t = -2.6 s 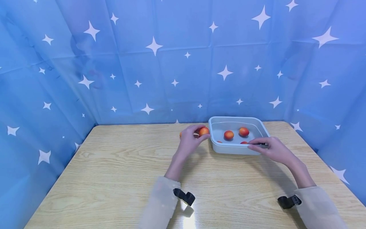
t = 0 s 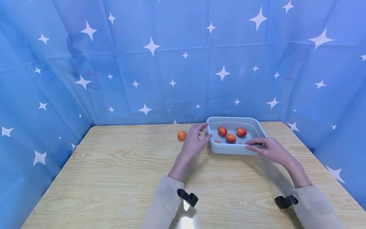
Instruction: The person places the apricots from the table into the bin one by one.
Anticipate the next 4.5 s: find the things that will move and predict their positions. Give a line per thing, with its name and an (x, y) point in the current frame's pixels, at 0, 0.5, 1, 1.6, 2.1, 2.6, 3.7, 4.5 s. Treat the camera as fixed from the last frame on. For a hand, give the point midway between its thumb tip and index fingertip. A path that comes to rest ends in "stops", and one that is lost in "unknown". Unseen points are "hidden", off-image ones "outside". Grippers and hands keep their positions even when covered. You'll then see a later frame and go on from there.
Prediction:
orange apricot: (182, 136) (182, 136) (182, 136) (182, 136) (183, 139) (184, 136) (197, 129) (211, 130)
left hand: (215, 130) (203, 130) (194, 131) (189, 136) (189, 138) (190, 136) (203, 128) (218, 129)

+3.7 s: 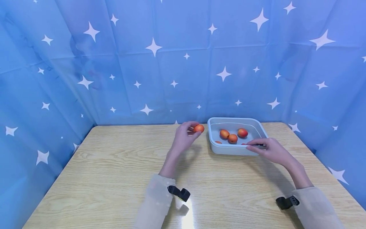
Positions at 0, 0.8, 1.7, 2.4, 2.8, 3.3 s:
orange apricot: (199, 129) (213, 130) (244, 142) stops
left hand: (205, 129) (219, 130) (229, 132) (227, 132) (225, 132) (213, 131)
right hand: (252, 148) (252, 148) (252, 148) (252, 147) (251, 144) (249, 136)

